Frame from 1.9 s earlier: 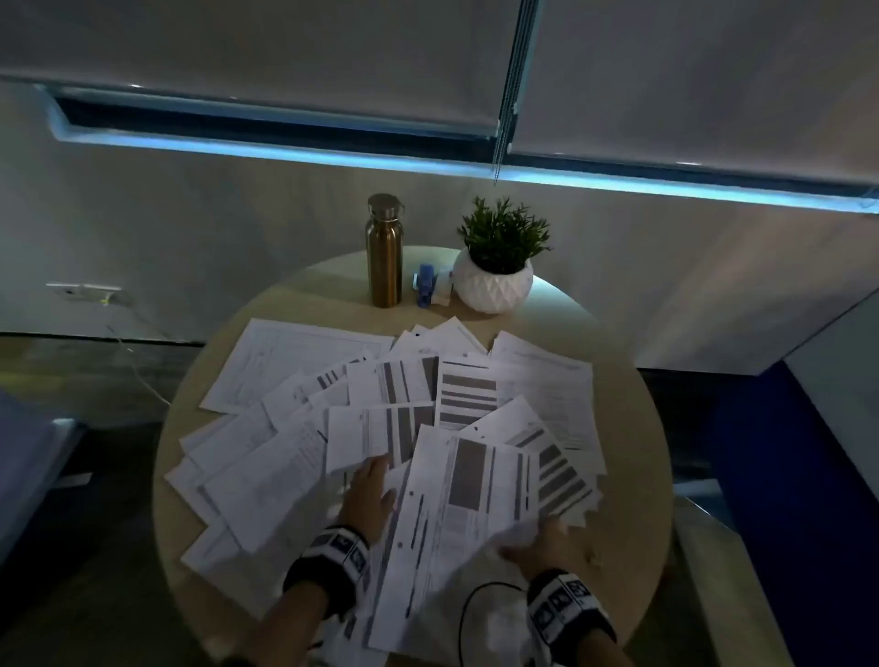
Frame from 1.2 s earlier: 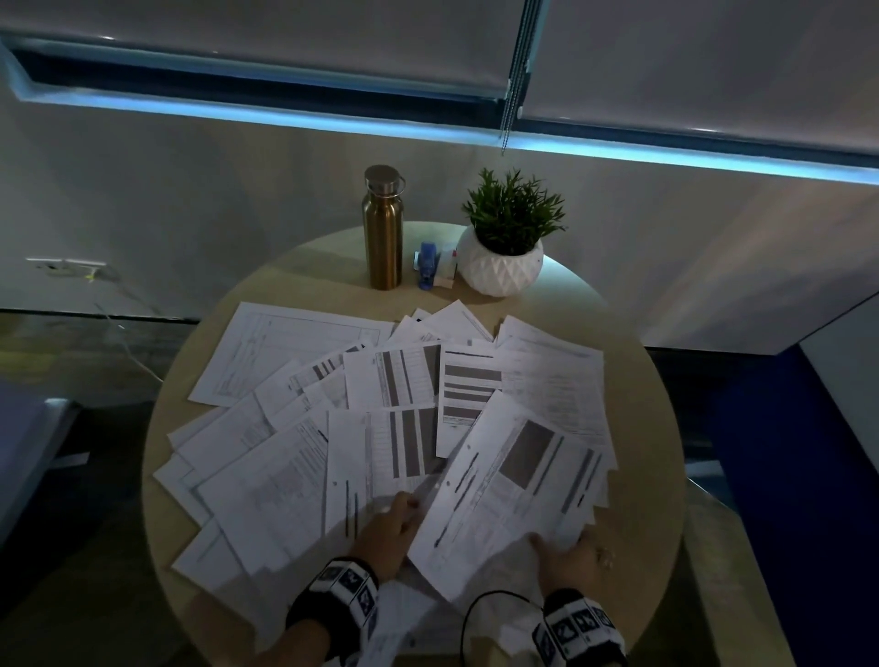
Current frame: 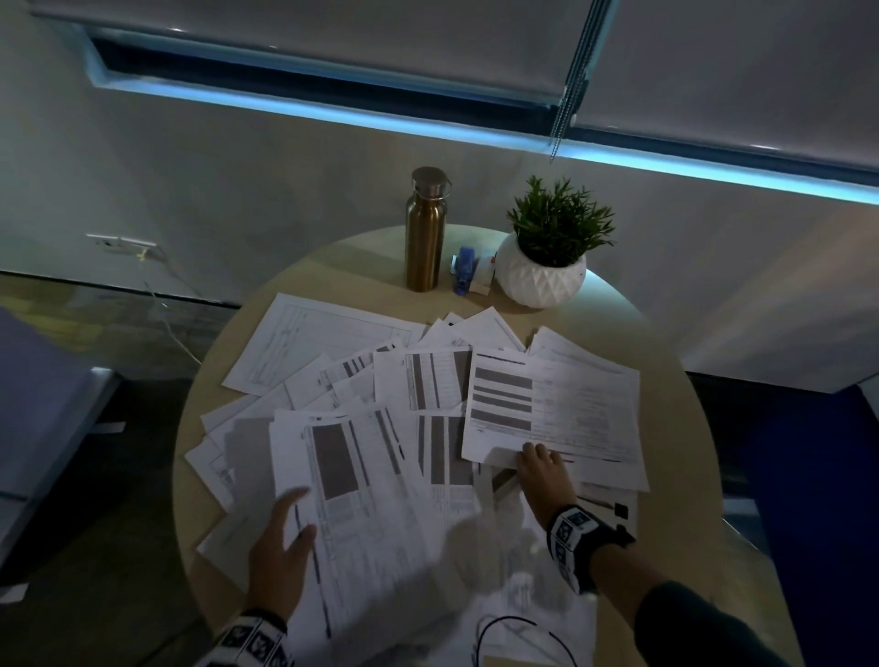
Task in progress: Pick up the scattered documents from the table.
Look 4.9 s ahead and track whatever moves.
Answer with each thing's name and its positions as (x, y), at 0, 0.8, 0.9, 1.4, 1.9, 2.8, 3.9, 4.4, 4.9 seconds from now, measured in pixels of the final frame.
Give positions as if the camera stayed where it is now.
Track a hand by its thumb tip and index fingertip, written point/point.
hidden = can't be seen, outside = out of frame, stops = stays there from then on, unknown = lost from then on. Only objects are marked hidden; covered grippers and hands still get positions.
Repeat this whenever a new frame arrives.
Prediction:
stack of printed documents: (364, 529) (334, 527) (326, 537) (327, 535) (315, 518) (412, 425) (99, 555) (158, 531) (214, 508)
left hand: (315, 524)/(319, 484) (263, 486)/(270, 510) (256, 488)/(237, 509) (248, 523)/(236, 530) (245, 505)/(257, 486) (341, 457)/(298, 427) (115, 601)/(79, 587) unknown
right hand: (544, 517)/(534, 490) (458, 505)/(508, 486) (459, 503)/(506, 490) (555, 474)/(564, 486) (585, 448)/(582, 451) (483, 432)/(493, 419) (384, 548)/(395, 474) (482, 461)/(502, 451) (518, 437)/(518, 443)

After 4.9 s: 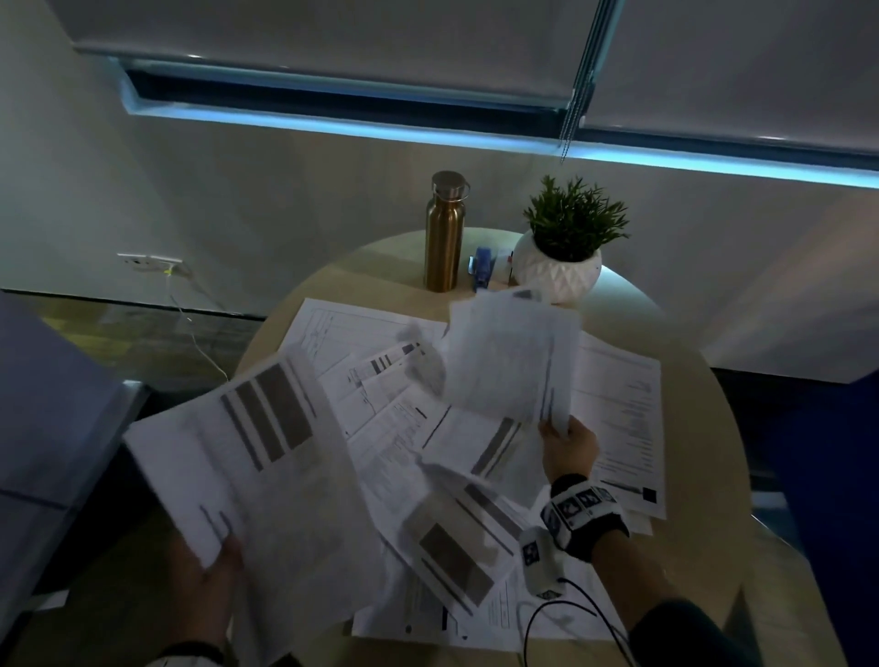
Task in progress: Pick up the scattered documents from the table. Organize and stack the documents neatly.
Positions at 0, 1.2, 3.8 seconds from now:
stack of printed documents: (261, 495) (407, 422) hidden
left hand: (229, 512)/(206, 503) (365, 455)/(332, 418) unknown
right hand: (544, 425)/(545, 431) (531, 414)/(528, 416) unknown

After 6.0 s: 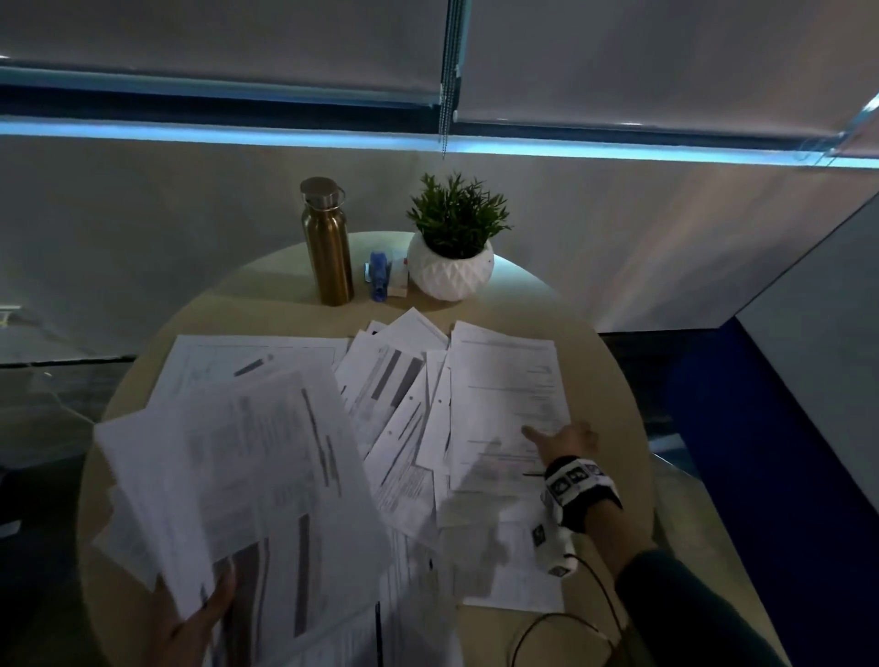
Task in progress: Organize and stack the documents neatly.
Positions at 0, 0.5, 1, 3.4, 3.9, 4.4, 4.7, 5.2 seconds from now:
stack of printed documents: hidden hidden (303, 492) hidden hidden hidden (262, 540) (277, 544)
letter sheets with a black square logo: (505, 410) (514, 392) (524, 370) hidden hidden hidden (261, 541) (275, 547)

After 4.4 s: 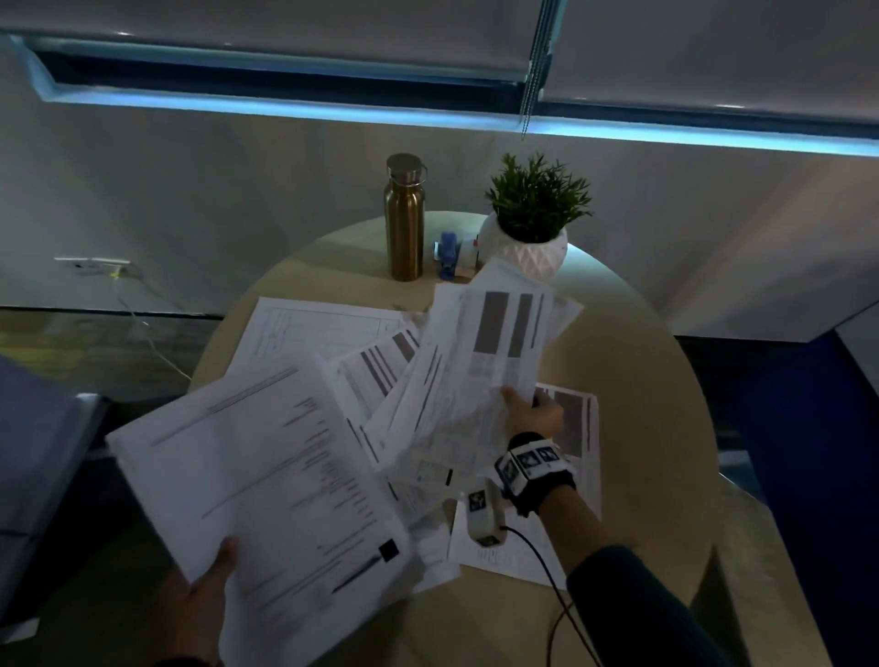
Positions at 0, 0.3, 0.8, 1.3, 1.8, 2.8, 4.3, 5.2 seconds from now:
stack of printed documents: hidden (329, 489) (342, 497) (424, 449) (399, 466) (314, 499) (456, 430) (590, 408)
bunch of forms with gray stripes: (371, 378) (371, 378) (371, 378) (371, 378) (371, 378) (371, 378) (371, 378) (385, 469)

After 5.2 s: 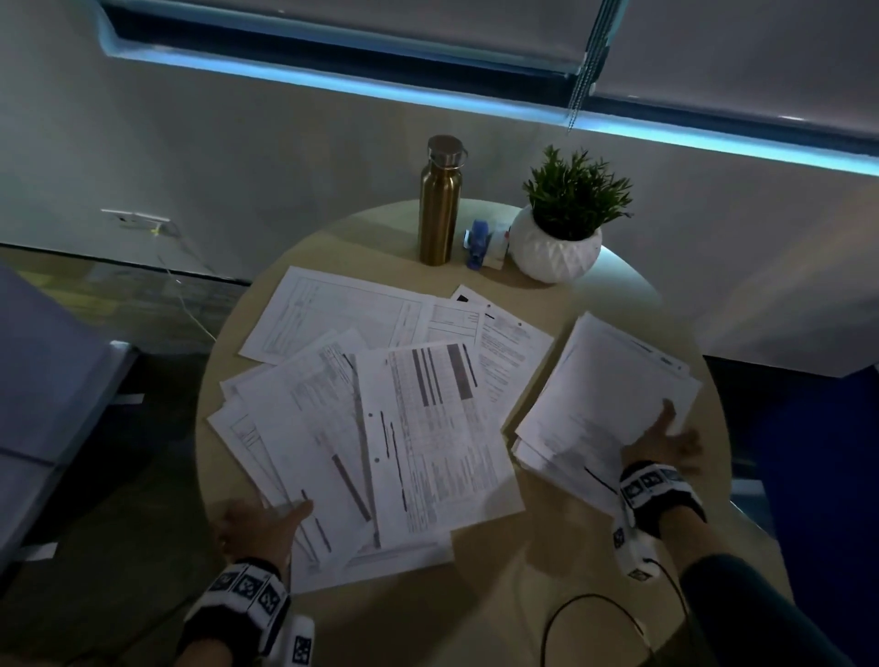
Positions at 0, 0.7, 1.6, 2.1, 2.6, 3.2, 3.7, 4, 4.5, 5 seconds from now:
bunch of forms with gray stripes: (391, 447) (377, 453) (356, 498) (267, 499) (306, 396) (382, 358) (361, 356) (343, 378) (257, 465) hidden
sheets with a lined table form: (350, 319) (350, 319) (350, 319) (350, 319) (350, 319) (350, 319) (350, 319) (360, 328) (372, 339) hidden
left hand: (312, 501)/(264, 514) (320, 421)/(317, 420) (300, 472)/(268, 468) (203, 490)/(197, 476) (235, 390)/(218, 366) (325, 380)/(323, 370) (312, 380)/(257, 343) (306, 393)/(287, 368) (225, 480)/(199, 466) unknown
right hand: (625, 447)/(663, 408) (404, 429)/(447, 393) (415, 415)/(424, 401) (419, 429)/(404, 387) (352, 396)/(357, 369) (423, 376)/(430, 360) (396, 384)/(417, 352) (410, 354)/(402, 361) (409, 382)/(426, 374) unknown

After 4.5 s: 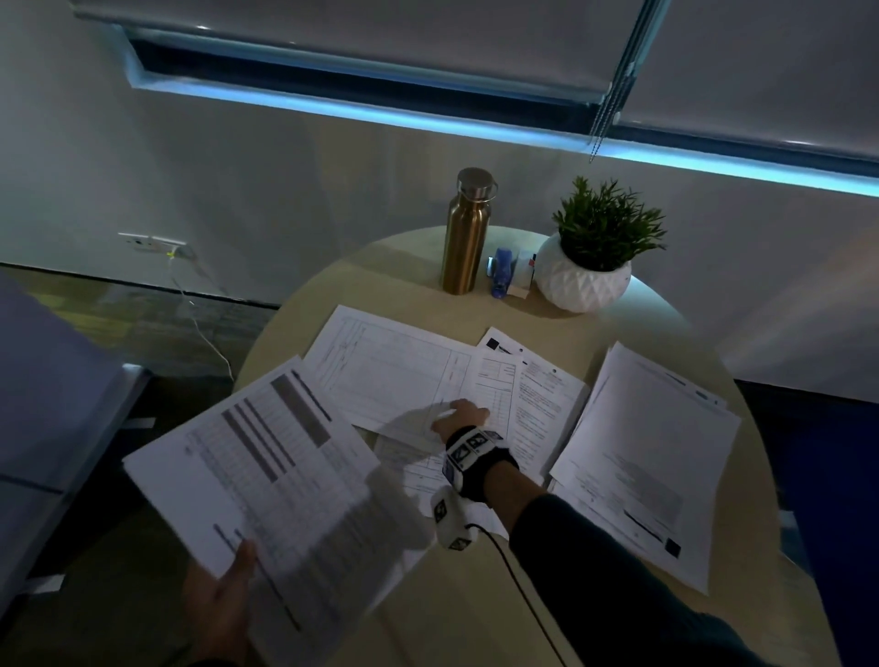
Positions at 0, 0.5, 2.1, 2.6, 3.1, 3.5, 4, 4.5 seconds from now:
bunch of forms with gray stripes: (282, 509) hidden hidden hidden hidden (369, 508) (448, 468) (453, 455)
sheets with a lined table form: (398, 374) hidden hidden hidden hidden (469, 461) (452, 478) (456, 472)

